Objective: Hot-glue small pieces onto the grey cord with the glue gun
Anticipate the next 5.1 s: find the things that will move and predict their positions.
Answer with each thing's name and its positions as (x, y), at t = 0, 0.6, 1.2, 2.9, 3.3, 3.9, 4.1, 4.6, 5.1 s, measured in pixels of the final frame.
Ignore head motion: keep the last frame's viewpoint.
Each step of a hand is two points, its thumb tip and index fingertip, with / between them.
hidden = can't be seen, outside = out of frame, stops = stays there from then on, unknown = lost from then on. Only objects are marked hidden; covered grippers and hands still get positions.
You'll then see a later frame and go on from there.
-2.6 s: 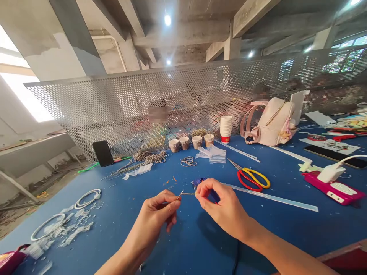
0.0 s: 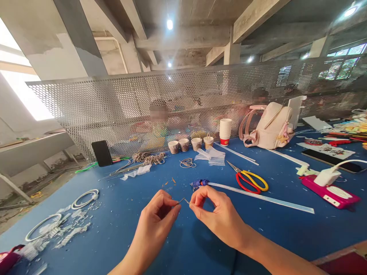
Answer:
red and yellow scissors: (247, 178) (247, 178) (243, 175) (181, 225) (171, 220) (173, 217) (171, 218) stops
thin cord-wrapped stick: (179, 202) (176, 200) (153, 220) (139, 240) (139, 243) (141, 241) (141, 240) (140, 241) (138, 243)
left hand: (180, 205)/(176, 214) (180, 200)/(177, 200) (174, 192)/(170, 195) (161, 188)/(160, 193) stops
right hand: (194, 205)/(197, 210) (191, 202)/(194, 205) (247, 189)/(243, 188) (185, 226)/(188, 211) (171, 210)/(180, 206) (172, 205)/(180, 207) (171, 204)/(179, 209) (169, 206)/(179, 210) (170, 203)/(177, 207)

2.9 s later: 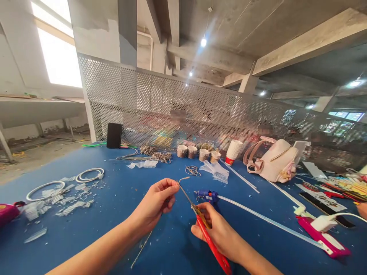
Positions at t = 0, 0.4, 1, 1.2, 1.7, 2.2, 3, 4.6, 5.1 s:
red and yellow scissors: (202, 224) (201, 215) (200, 213) (200, 213) (199, 213) (199, 211) (191, 224) hidden hidden
thin cord-wrapped stick: (154, 228) (155, 230) (156, 228) (156, 228) (155, 229) (154, 230) (126, 204) hidden hidden
left hand: (181, 185)/(177, 189) (184, 187)/(179, 191) (183, 186)/(179, 190) (183, 186)/(178, 190) (181, 183)/(177, 189) (181, 185)/(177, 189) (174, 197)/(171, 201) (78, 182)/(74, 178) (82, 183)/(73, 187)
right hand: (192, 228)/(195, 215) (187, 209)/(191, 208) (188, 204)/(188, 209) (189, 202)/(188, 210) (187, 203)/(189, 211) (188, 201)/(187, 208) (188, 230)/(189, 207) unknown

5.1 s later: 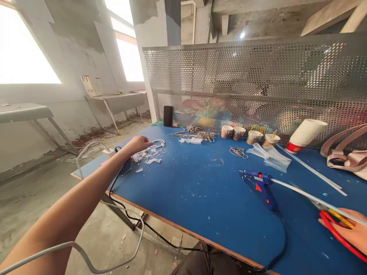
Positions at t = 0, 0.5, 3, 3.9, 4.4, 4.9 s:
red and yellow scissors: hidden (330, 216) (340, 220) stops
thin cord-wrapped stick: hidden (170, 167) hidden (157, 254) (141, 231) (162, 228)
long grey cord: hidden hidden outside (188, 263) (173, 266) (182, 274)
left hand: (154, 145)/(150, 146) (190, 150)/(190, 147) unknown

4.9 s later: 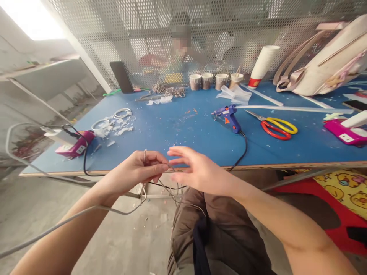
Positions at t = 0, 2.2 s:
thin cord-wrapped stick: (144, 176) (131, 84)
long grey cord: (172, 195) (157, 125)
left hand: (168, 166)/(167, 172) (150, 72)/(152, 78)
right hand: (175, 179)/(168, 156) (214, 75)/(211, 83)

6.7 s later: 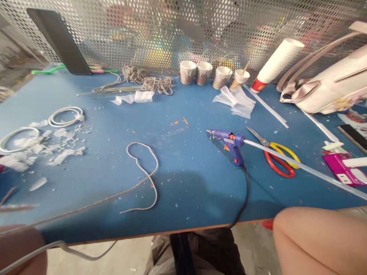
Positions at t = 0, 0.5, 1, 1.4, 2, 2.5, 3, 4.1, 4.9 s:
thin cord-wrapped stick: hidden hidden (141, 156) (150, 165) (147, 166) (155, 183) (166, 191) (183, 173) (177, 170)
long grey cord: hidden hidden (132, 180) (136, 187) (138, 180) (144, 189) (143, 192) (143, 182) (146, 183)

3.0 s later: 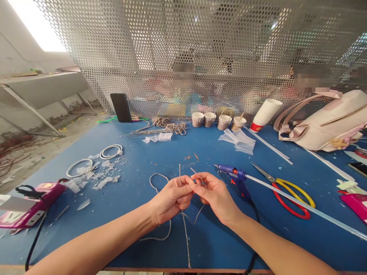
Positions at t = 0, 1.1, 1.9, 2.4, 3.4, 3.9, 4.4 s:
blue hot glue gun: (236, 178) (236, 178) (236, 178) (236, 178) (235, 171) (230, 168) (245, 150)
thin cord-wrapped stick: (184, 216) (197, 202) (193, 198) (177, 185) (149, 161) (166, 171) (161, 189)
long grey cord: (167, 214) (166, 206) (168, 208) (167, 202) (169, 200) stops
left hand: (197, 184)/(191, 188) (127, 129)/(125, 138) (187, 174)/(187, 177) (121, 125)/(122, 124) (148, 142)/(154, 139) (173, 152)/(177, 154) (179, 165)/(178, 163)
right hand: (192, 185)/(193, 180) (189, 186)/(194, 191) (188, 185)/(191, 189) (194, 182)/(190, 188) (242, 178)/(243, 179) (230, 174)/(241, 181) (234, 162)/(235, 158)

